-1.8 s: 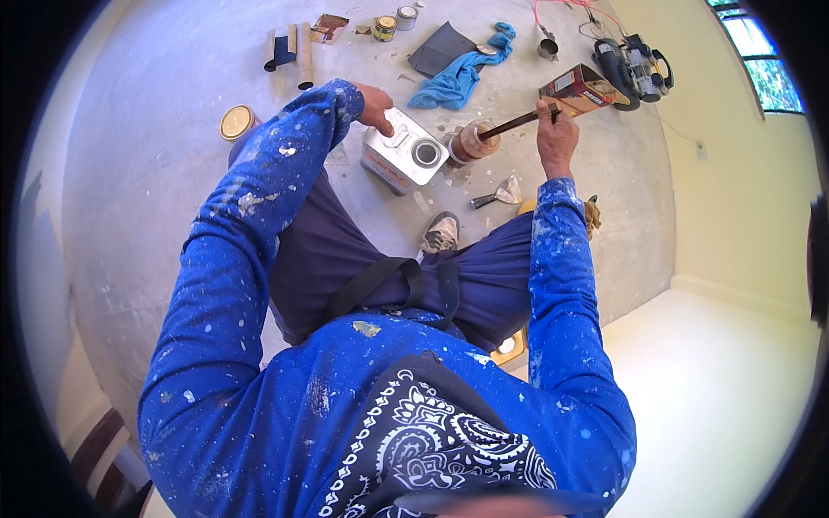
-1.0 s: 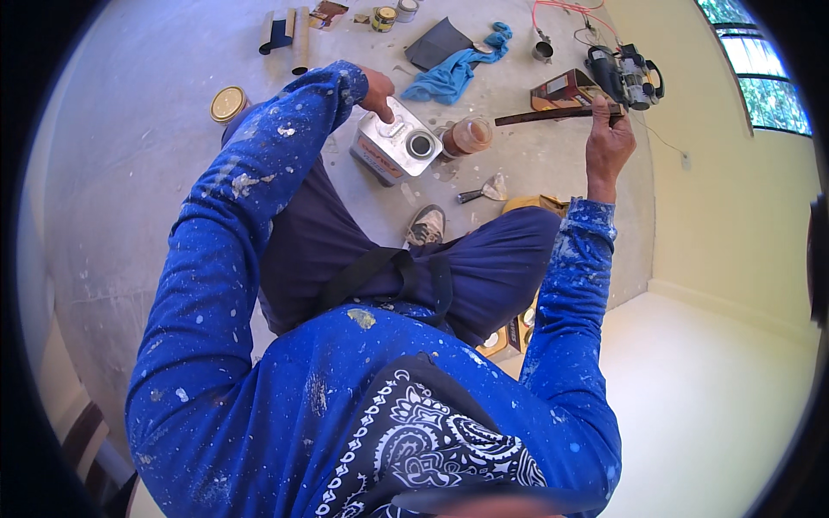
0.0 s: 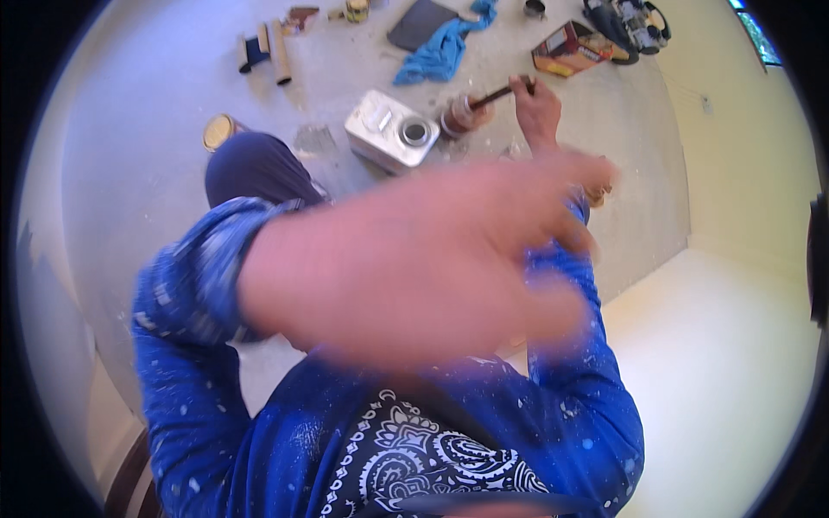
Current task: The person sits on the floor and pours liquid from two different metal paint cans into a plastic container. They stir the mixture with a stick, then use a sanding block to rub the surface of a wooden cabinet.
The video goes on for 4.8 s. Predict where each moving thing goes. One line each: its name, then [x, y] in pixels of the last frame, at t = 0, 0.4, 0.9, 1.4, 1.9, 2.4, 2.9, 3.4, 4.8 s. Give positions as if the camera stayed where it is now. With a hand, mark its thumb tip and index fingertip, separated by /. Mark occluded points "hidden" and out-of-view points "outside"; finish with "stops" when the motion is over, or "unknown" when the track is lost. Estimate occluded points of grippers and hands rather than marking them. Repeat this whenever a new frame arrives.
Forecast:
dark stirring stick: [499, 93] [499, 112] [506, 104] stops
silver-topped rectangular metal can: [391, 132] [391, 132] [391, 132] [391, 132] [391, 132] [388, 157] [385, 153] [395, 151] [377, 131]
round metal can cap: [551, 286] [551, 286] [551, 286] [553, 277] [480, 109] [411, 144] [421, 144] [440, 138] hidden
left hand: [528, 297]/[583, 197] [570, 317]/[594, 265] [326, 86]/[320, 85] [356, 115]/[363, 85] [355, 146]/[393, 93] [367, 160]/[404, 108] [389, 138]/[385, 105] [409, 119]/[400, 91] [309, 158]/[294, 124]
right hand: [514, 79]/[518, 83] [521, 92]/[551, 85] [619, 179]/[637, 173] [548, 280]/[563, 273] [476, 122]/[493, 105] [414, 154]/[415, 141] [414, 151]/[429, 145] [459, 129]/[451, 107] [402, 141]/[398, 105]

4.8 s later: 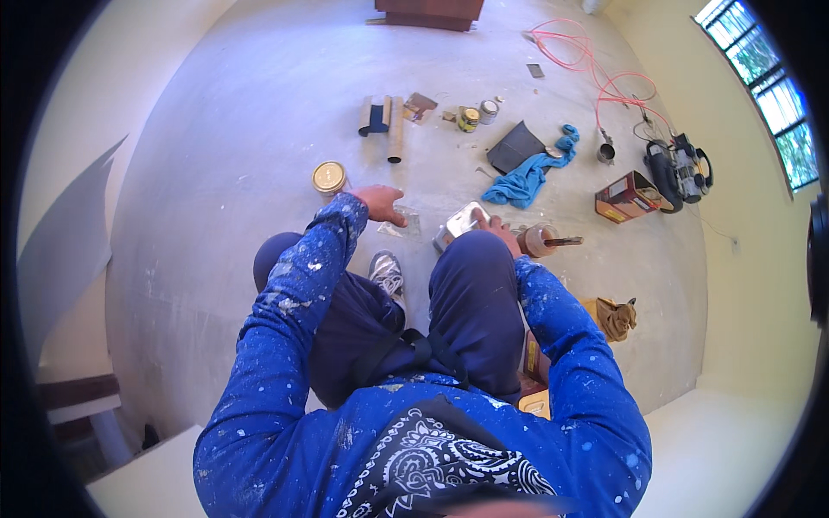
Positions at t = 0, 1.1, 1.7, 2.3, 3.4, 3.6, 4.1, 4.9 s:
silver-topped rectangular metal can: [464, 225] hidden [503, 320] [504, 319] [497, 304] [494, 299] hidden hidden
folded black sandpaper sheet: [376, 117] [376, 117] [376, 117] [406, 124] [445, 144] [500, 158] [517, 157] [470, 187]
long tan sandpaper roll: [395, 129] [395, 129] [395, 129] [430, 132] [466, 156] [517, 174] [539, 225] [539, 225]
curled tan and black sandpaper piece: hidden hidden hidden [412, 120] [460, 141] [493, 145] [488, 161] [488, 161]
left hand: [406, 225]/[399, 193] [368, 159]/[359, 145] [399, 135]/[376, 129] [409, 148]/[389, 149] [433, 196]/[431, 175] [479, 212]/[482, 190] [489, 186]/[495, 178] [428, 209]/[438, 205]
right hand: [475, 241]/[481, 211] [513, 341]/[528, 321] [514, 361]/[532, 341] [505, 369]/[526, 351] [497, 373]/[521, 356] [494, 370]/[519, 354] [495, 357]/[520, 343] [501, 371]/[524, 353]

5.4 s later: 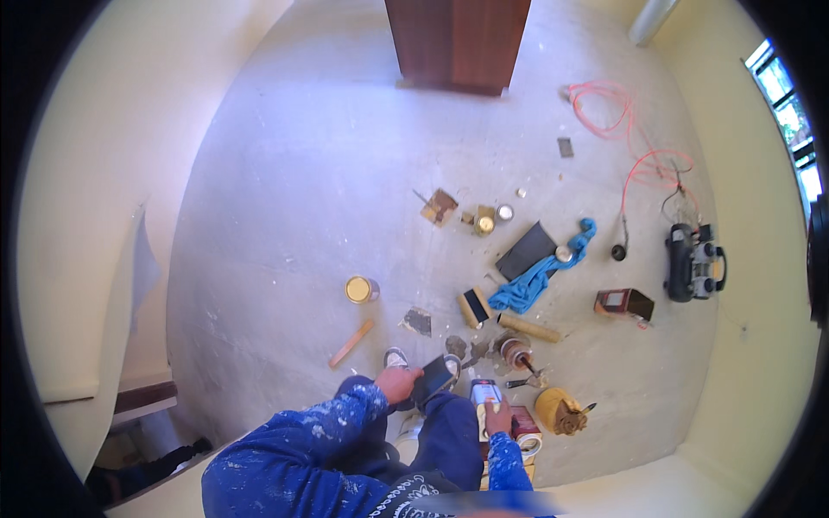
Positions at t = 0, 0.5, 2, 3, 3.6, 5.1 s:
silver-topped rectangular metal can: [486, 399] hidden hidden hidden hidden outside
folded black sandpaper sheet: [433, 381] [425, 363] [142, 88] [175, 16] [200, 6] outside
left hand: [412, 382]/[420, 372] [400, 377]/[400, 331] [154, 97]/[168, 85] [187, 24]/[178, 24] [202, 17]/[202, 21] [228, 17]/[237, 14]
right hand: [481, 407]/[498, 398] [451, 374]/[456, 355] unknown

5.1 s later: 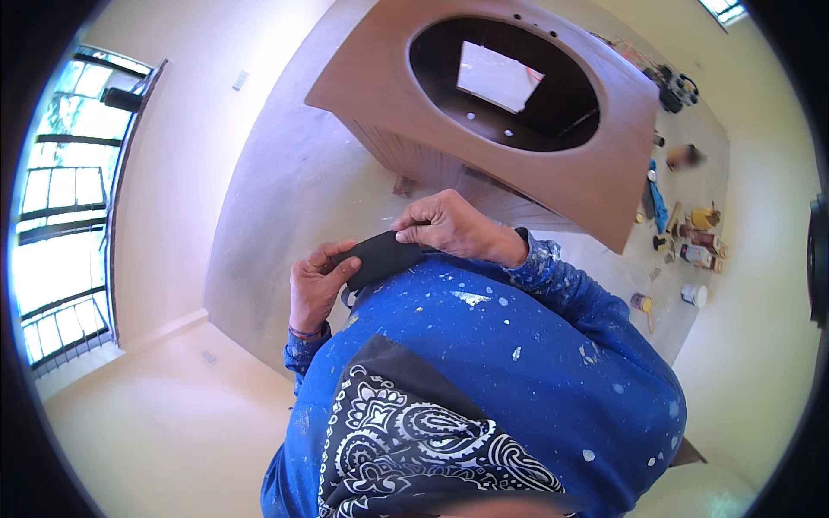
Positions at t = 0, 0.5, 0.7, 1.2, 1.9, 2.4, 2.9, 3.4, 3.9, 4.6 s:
folded black sandpaper sheet: [380, 259] [339, 161] [338, 165] [337, 155] [366, 95] [392, 129] [587, 28] outside outside outside
left hand: [355, 262]/[353, 245] [317, 165]/[315, 142] [314, 173]/[311, 143] [330, 154]/[333, 150] [383, 115]/[382, 107] [362, 157]/[372, 154] [324, 81]/[296, 58] unknown
right hand: [401, 237]/[396, 229] [355, 173]/[357, 153] [356, 150]/[355, 151] [347, 127]/[356, 134] [420, 91]/[417, 94] [400, 134]/[392, 123] [584, 35]/[595, 14] outside outside [293, 13]/outside

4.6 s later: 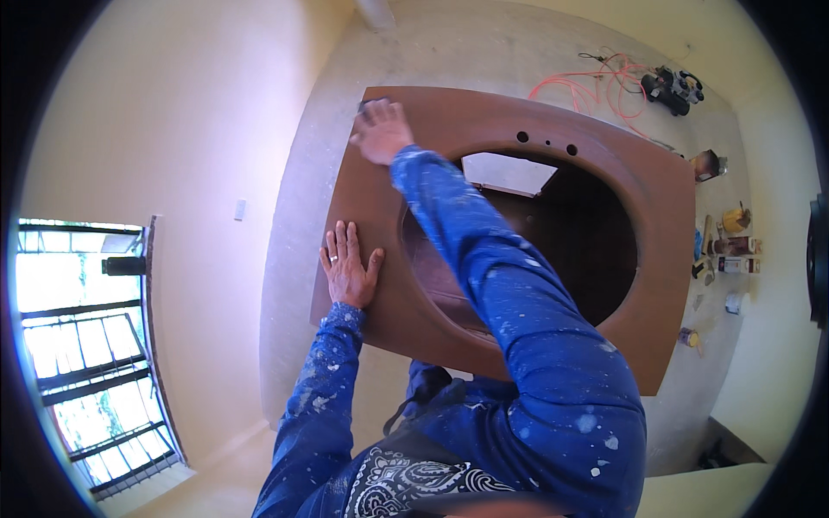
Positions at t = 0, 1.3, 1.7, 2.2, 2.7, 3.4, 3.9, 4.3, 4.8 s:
folded black sandpaper sheet: [374, 107] [677, 194] [675, 240] [677, 349] [594, 338] [376, 276] [668, 323] [690, 331] [663, 346]
left hand: [381, 251]/[350, 224] [395, 237]/[362, 210] [352, 299]/[317, 284] [307, 320]/[302, 310] [379, 316]/[335, 290] [334, 333]/[334, 321] [360, 409]/[359, 405] [366, 389]/[360, 381] [327, 379]/[327, 372]
right hand: [364, 137]/[367, 117] [655, 193]/[669, 185] [680, 258]/[689, 249] [648, 337]/[667, 328] [595, 354]/[613, 339] [371, 316]/[371, 285] [647, 319]/[661, 316] [668, 323]/[682, 316] [627, 346]/[652, 332]

